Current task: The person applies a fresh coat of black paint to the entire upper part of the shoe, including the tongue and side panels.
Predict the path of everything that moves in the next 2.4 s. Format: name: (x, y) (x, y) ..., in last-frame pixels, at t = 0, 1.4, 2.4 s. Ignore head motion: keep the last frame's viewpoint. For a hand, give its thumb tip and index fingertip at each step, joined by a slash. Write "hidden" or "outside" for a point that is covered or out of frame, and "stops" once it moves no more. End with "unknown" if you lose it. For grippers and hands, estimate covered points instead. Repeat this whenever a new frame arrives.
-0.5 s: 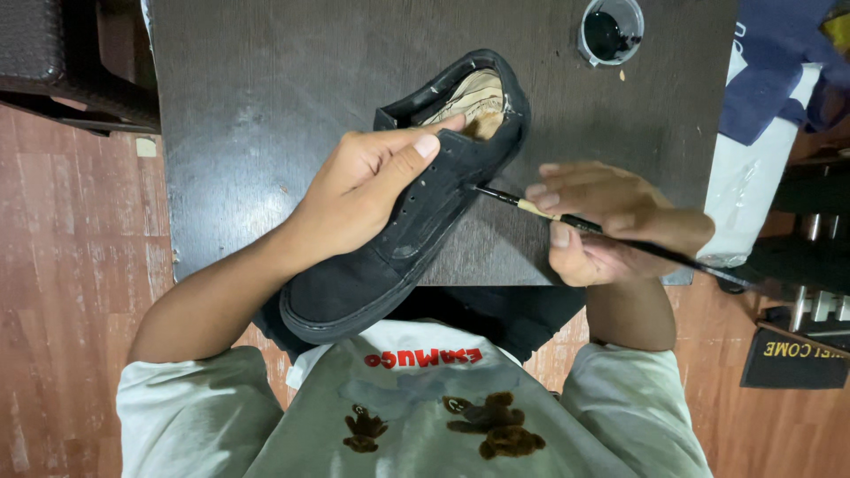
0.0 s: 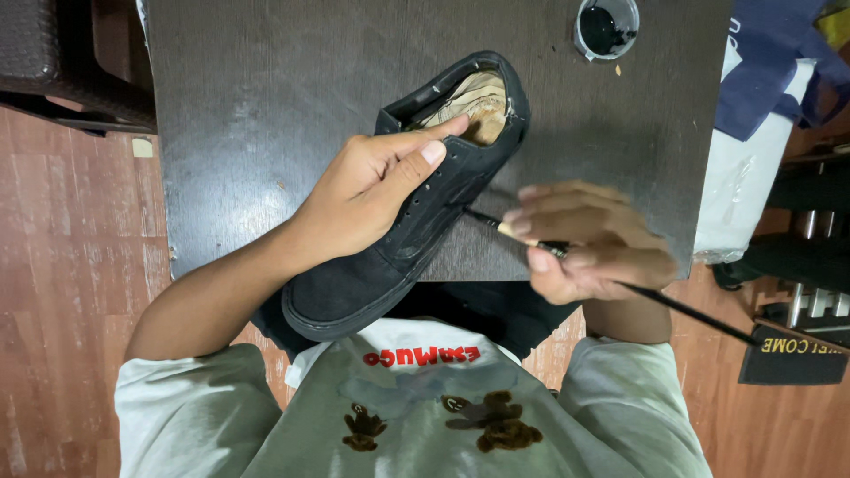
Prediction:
long black paintbrush: (604, 276) (561, 312) (574, 275)
left hand: (436, 147)/(465, 123) (442, 153)/(471, 121) (424, 132)/(453, 107)
right hand: (537, 250)/(588, 257) (477, 290)/(500, 288) (503, 231)/(526, 241)

